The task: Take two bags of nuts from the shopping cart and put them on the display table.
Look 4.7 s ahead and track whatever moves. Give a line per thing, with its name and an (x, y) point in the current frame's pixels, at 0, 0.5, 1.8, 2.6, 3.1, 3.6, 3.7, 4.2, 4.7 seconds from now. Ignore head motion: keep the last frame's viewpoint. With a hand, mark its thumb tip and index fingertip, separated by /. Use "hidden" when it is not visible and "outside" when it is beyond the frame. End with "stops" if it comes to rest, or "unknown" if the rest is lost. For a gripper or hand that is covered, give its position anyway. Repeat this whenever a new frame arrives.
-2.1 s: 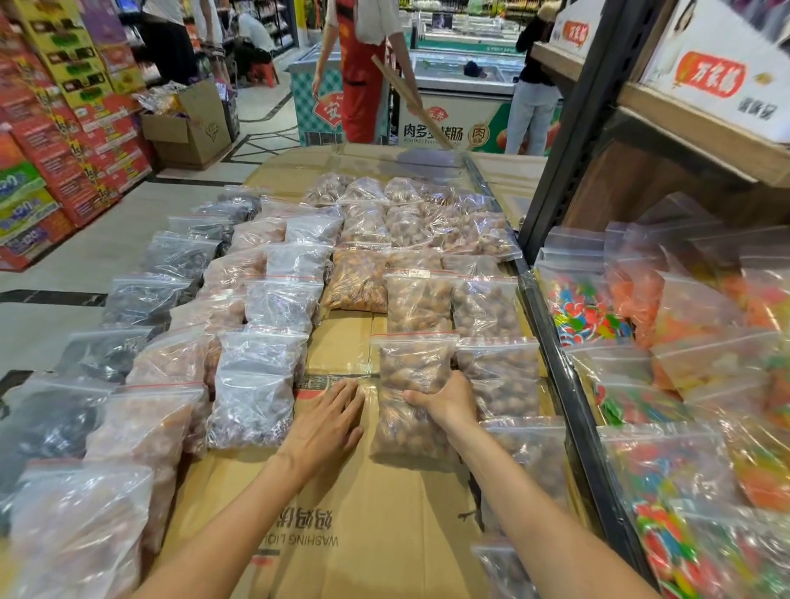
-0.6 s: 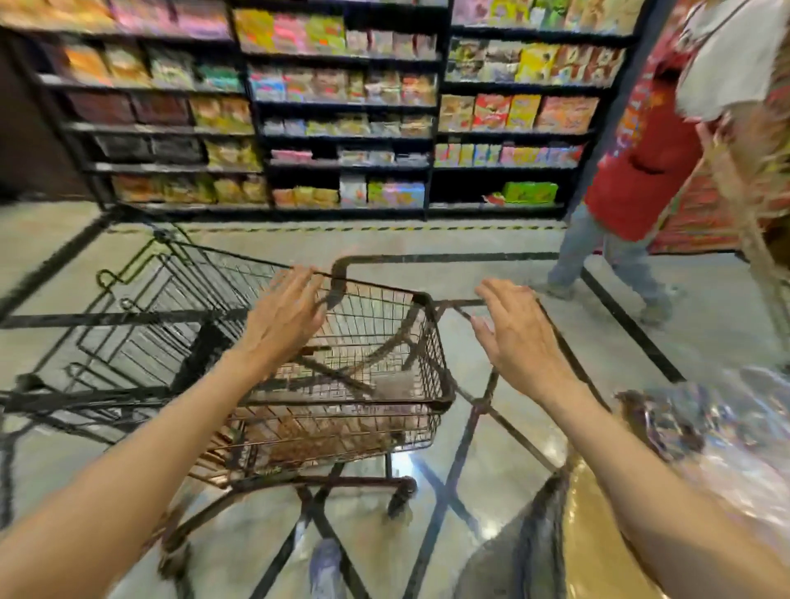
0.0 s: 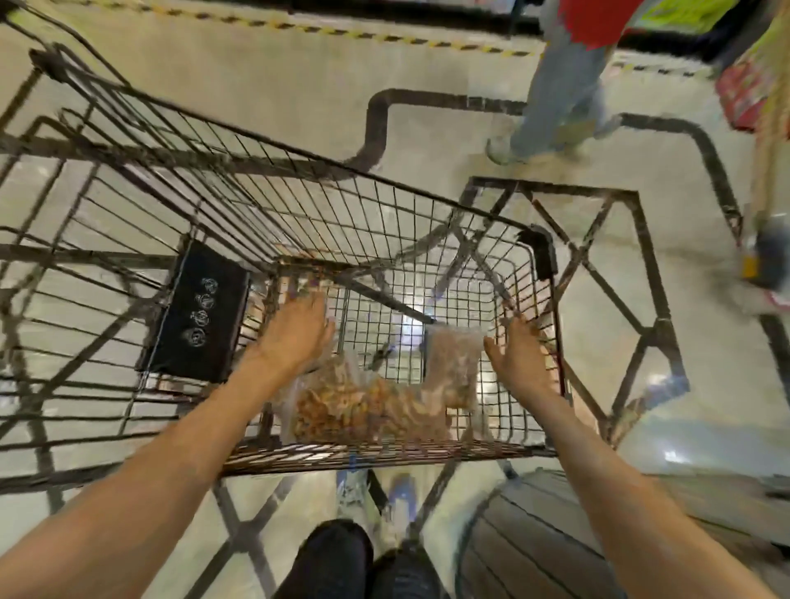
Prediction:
clear bag of round brown nuts: (413, 414) (413, 414) (426, 360) (428, 363) (435, 364) (429, 368) (422, 363) (445, 275) outside
clear bag of round brown nuts: (452, 364) (454, 361) (487, 338) (477, 367) (480, 370) (478, 371) (476, 367) (544, 324) outside
left hand: (330, 314)/(319, 292) (406, 355)/(398, 340) (417, 361)/(400, 331) (451, 368)/(423, 358) (455, 375)/(418, 349) (450, 377)/(419, 352) (442, 369)/(414, 344) (461, 295)/(446, 262) outside
right hand: (487, 339)/(503, 326) (443, 356)/(458, 366) (468, 331)/(489, 323) (453, 366)/(467, 350) (455, 362)/(480, 350) (455, 358)/(477, 344) (458, 357)/(475, 343) (549, 320)/(535, 305) outside

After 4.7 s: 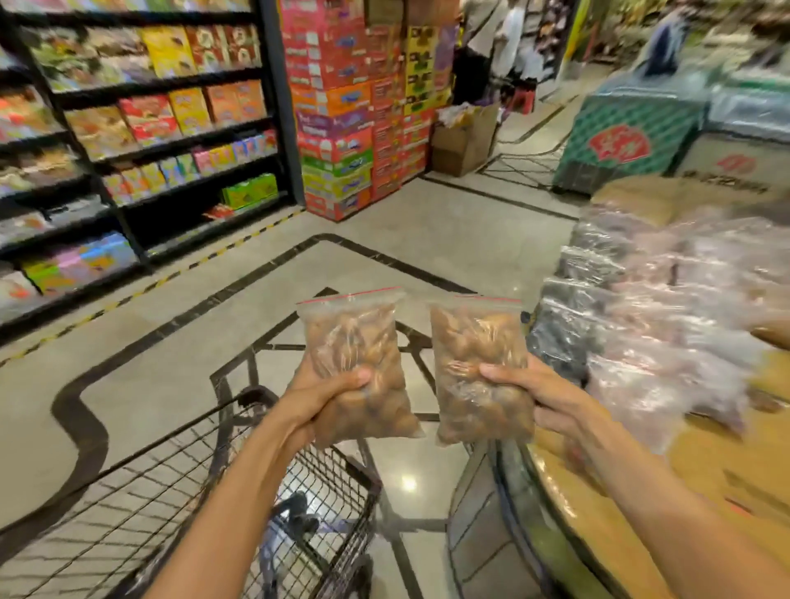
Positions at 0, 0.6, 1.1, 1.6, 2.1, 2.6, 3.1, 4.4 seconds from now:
clear bag of round brown nuts: (358, 367) outside outside outside outside outside outside outside
clear bag of round brown nuts: (481, 369) outside outside outside outside outside outside outside
left hand: (374, 383)/(358, 339) outside outside outside outside outside outside outside
right hand: (482, 386)/(464, 362) outside outside outside outside outside outside outside

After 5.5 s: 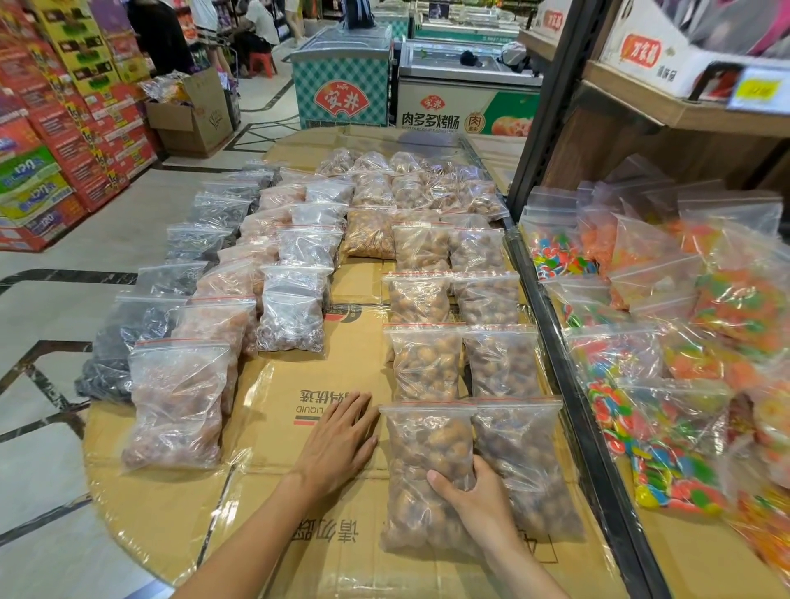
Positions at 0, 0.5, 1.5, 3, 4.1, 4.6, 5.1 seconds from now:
clear bag of round brown nuts: (428, 477) (448, 463) stops
left hand: (372, 439)/(371, 416) (282, 425)/(272, 390) unknown
right hand: (424, 481)/(441, 462) (343, 392)/(344, 374) outside outside outside outside outside

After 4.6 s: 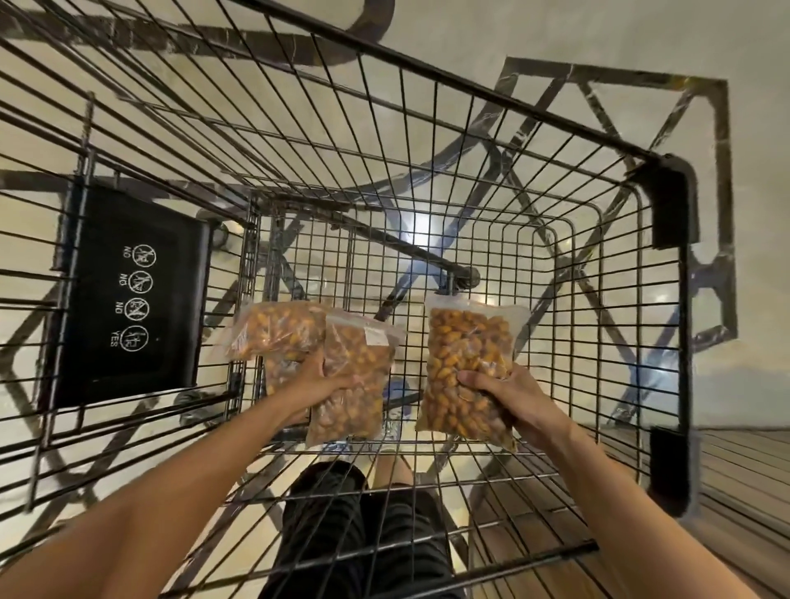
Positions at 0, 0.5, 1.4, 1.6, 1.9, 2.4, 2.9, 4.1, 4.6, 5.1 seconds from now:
bag of almonds with white label: (353, 377) (390, 365) hidden hidden hidden hidden hidden hidden hidden hidden
clear bag of almonds: (470, 369) (525, 354) hidden hidden hidden hidden hidden hidden outside outside
left hand: (365, 379)/(335, 340) (390, 372)/(382, 348) unknown
right hand: (457, 381)/(461, 365) (511, 366)/(506, 343) unknown

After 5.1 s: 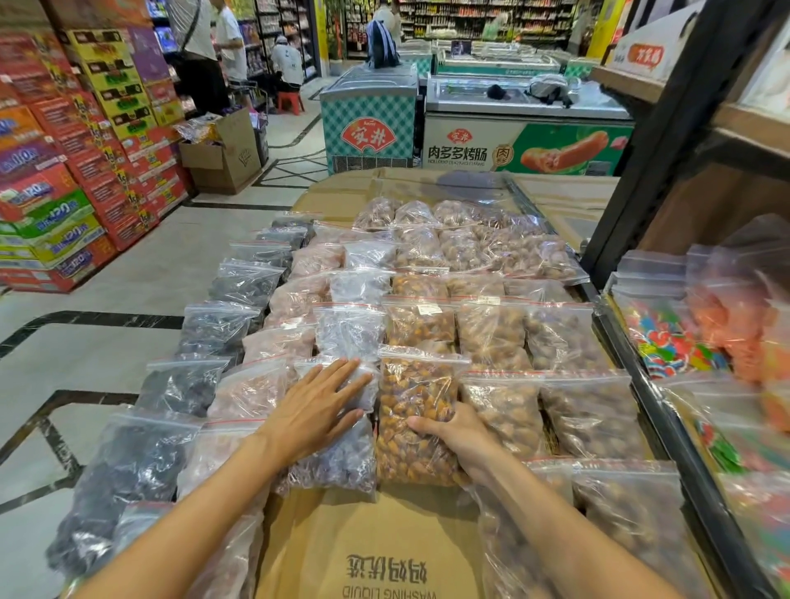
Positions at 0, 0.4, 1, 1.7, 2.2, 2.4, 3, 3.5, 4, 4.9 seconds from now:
clear bag of almonds: (420, 417) (420, 425) (411, 462) stops
left hand: (364, 404)/(360, 378) (367, 407)/(367, 370) (306, 416)/(299, 375) unknown
right hand: (406, 423)/(416, 408) (404, 430)/(419, 418) (417, 425)/(409, 376) outside unknown

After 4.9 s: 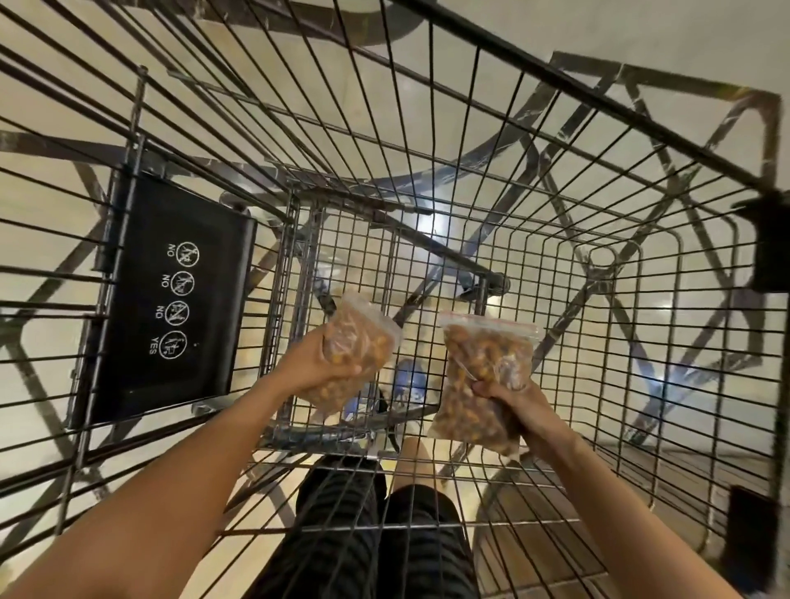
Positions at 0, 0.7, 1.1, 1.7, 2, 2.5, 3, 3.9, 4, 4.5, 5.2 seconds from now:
clear bag of almonds: (349, 354) (394, 357) outside hidden hidden hidden hidden hidden hidden hidden hidden
clear bag of almonds: (484, 383) (523, 379) outside hidden hidden hidden hidden hidden hidden hidden outside
left hand: (365, 376)/(348, 334) (416, 352)/(396, 337) outside/(687, 341) unknown
right hand: (475, 393)/(477, 371) (514, 380)/(508, 353) outside unknown

